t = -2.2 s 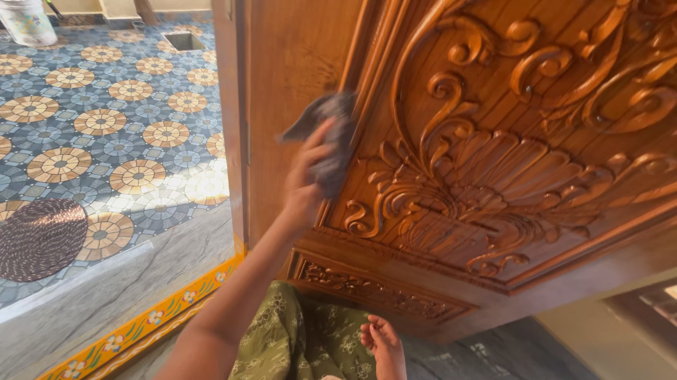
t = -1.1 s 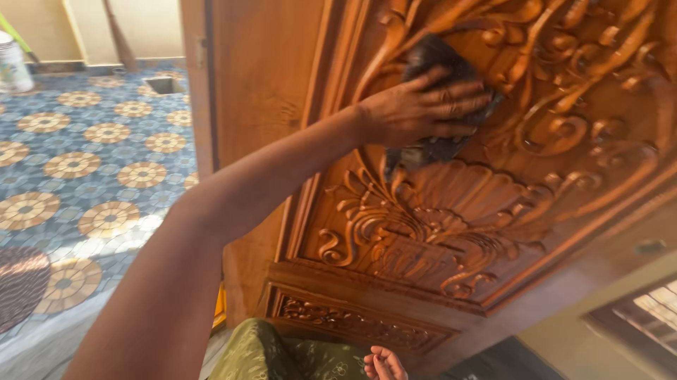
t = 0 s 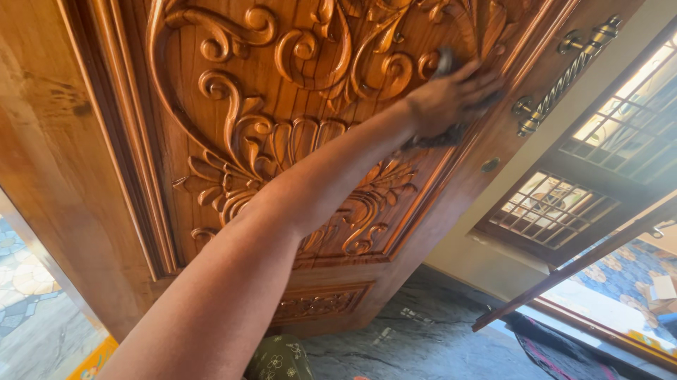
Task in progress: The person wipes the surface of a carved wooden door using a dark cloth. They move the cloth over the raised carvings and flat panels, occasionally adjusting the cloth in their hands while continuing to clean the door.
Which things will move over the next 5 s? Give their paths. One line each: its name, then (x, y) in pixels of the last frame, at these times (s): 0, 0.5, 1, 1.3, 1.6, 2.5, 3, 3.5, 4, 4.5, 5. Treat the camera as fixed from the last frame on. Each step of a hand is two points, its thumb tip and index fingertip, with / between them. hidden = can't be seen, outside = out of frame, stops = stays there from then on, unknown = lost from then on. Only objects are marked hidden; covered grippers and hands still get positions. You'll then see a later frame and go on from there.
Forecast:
dark grey cloth: (449, 106) (281, 64) outside (56, 82) (53, 30) (111, 238) (104, 119) (154, 272) (102, 252) (196, 211) (192, 137)
right hand: (347, 364)/(345, 363) (330, 347)/(329, 349) (297, 313)/(297, 317) (268, 216)/(264, 215) (174, 119)/(178, 84) (180, 120)/(181, 86) (186, 121)/(185, 89) (181, 123)/(181, 88) (183, 126)/(181, 92) (191, 127)/(183, 94) (214, 138)/(214, 109)

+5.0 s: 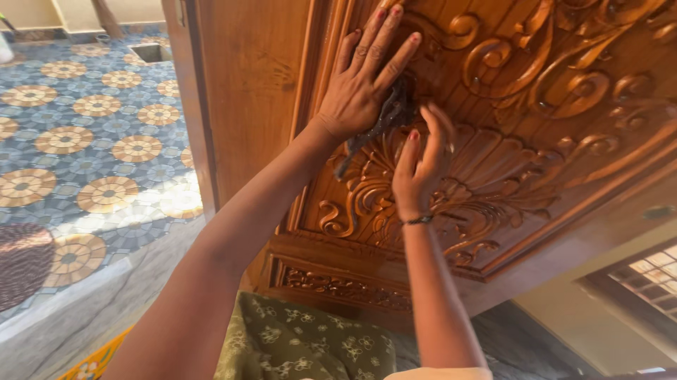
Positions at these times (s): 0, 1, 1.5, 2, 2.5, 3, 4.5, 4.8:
dark grey cloth: (383, 118) (378, 89) (560, 145) outside outside outside (529, 231) (371, 206)
left hand: (380, 73)/(416, 35) (328, 47)/(325, 1) (328, 50)/(324, 6) (328, 57)/(324, 31) (334, 70)/(330, 53) (341, 72)/(343, 78) (317, 76)/(323, 67) (317, 71)/(315, 32)
right hand: (406, 125)/(417, 98) (382, 93)/(370, 70) (560, 153)/(578, 139) outside outside outside (507, 238)/(530, 234) (376, 211)/(381, 204)

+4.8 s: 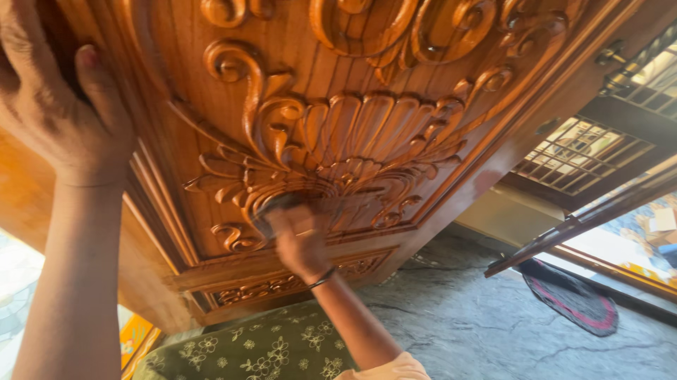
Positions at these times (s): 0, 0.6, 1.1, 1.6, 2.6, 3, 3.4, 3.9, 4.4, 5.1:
dark grey cloth: (277, 212) (382, 218) (295, 248) (356, 197) (404, 207) (336, 181) (190, 228) (251, 255) (197, 265) (280, 235)
left hand: (81, 74)/(21, 5) (86, 71)/outside (70, 72)/outside (97, 85)/(72, 39) (84, 71)/(30, 14) (83, 52)/outside (78, 53)/outside (85, 54)/outside (87, 57)/outside (77, 59)/outside
right hand: (285, 216)/(288, 205) (381, 229)/(388, 212) (291, 247)/(290, 241) (365, 208)/(358, 198) (397, 207)/(416, 201) (325, 195)/(336, 169) (205, 233)/(187, 221) (252, 255)/(246, 245) (213, 272)/(198, 260) (286, 233)/(274, 229)

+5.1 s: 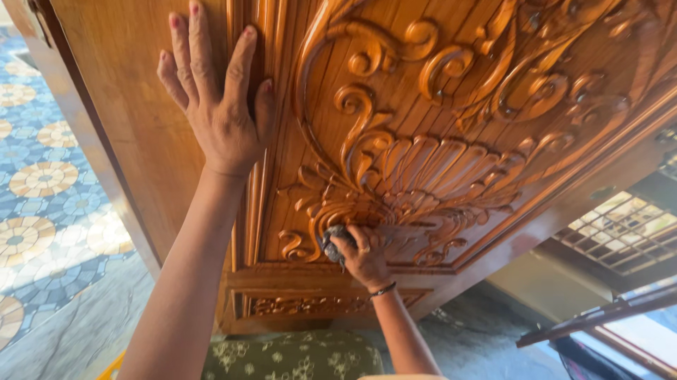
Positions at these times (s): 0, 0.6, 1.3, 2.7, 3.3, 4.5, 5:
dark grey cloth: (338, 243) (323, 106) (359, 94) (563, 172) (534, 214) (475, 89) (378, 13)
left hand: (260, 75)/(248, 26) (240, 71)/(246, 22) (229, 67)/(242, 23) (230, 71)/(238, 32) (235, 82)/(241, 34) (229, 70)/(239, 27) (229, 70)/(239, 29)
right hand: (343, 242)/(335, 236) (342, 112)/(332, 99) (381, 107)/(371, 90) (557, 186)/(581, 171) (523, 219)/(548, 211) (471, 101)/(474, 86) (384, 19)/outside

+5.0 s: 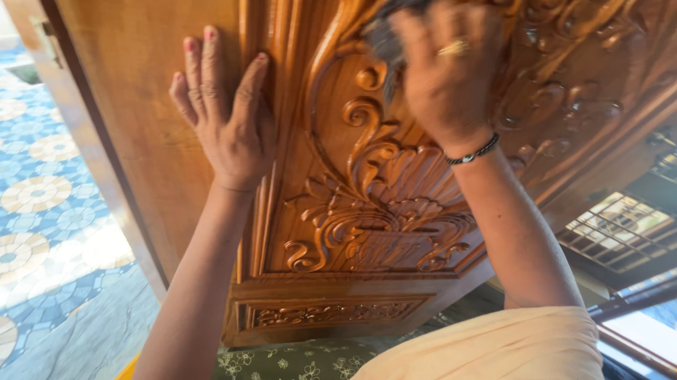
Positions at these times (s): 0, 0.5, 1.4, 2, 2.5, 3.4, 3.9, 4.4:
dark grey cloth: (391, 37) (255, 29) (281, 198) (411, 148) (576, 136) (418, 201) (281, 176) (301, 270)
left hand: (251, 90)/(260, 52) (247, 103)/(212, 44) (256, 94)/(245, 59) (253, 95)/(245, 60) (258, 98)/(246, 61) (250, 94)/(235, 60) (255, 93)/(250, 61) (258, 95)/(256, 62)
right hand: (396, 41)/(393, 11) (283, 55)/(263, 20) (294, 203)/(281, 191) (409, 147)/(406, 138) (567, 148)/(580, 131) (417, 204)/(419, 190) (288, 184)/(282, 168) (291, 284)/(283, 275)

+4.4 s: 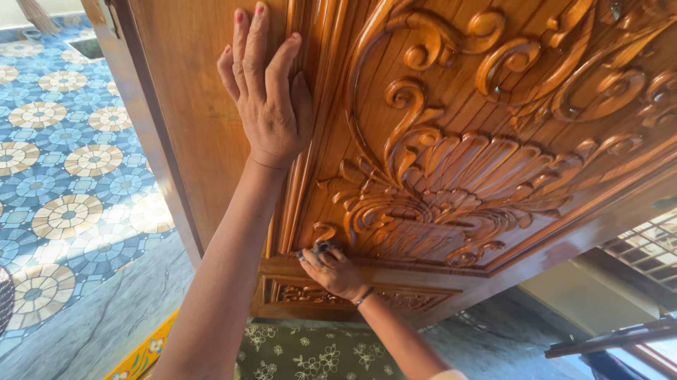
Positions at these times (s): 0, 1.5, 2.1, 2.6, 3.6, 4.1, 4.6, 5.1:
dark grey cloth: (320, 252) (423, 244) (431, 267) (555, 206) (567, 213) (456, 266) (273, 304) (359, 349)
left hand: (291, 69)/(292, 35) (292, 74)/(293, 43) (292, 76)/(291, 43) (292, 82)/(290, 49) (284, 91)/(293, 61) (297, 85)/(289, 60) (290, 96)/(291, 62) (327, 327)/(336, 314)
right hand: (310, 266)/(302, 256) (426, 243)/(424, 241) (434, 273)/(433, 260) (569, 214)/(566, 196) (568, 227)/(582, 205) (439, 268)/(444, 273) (280, 309)/(281, 288) (371, 352)/(358, 340)

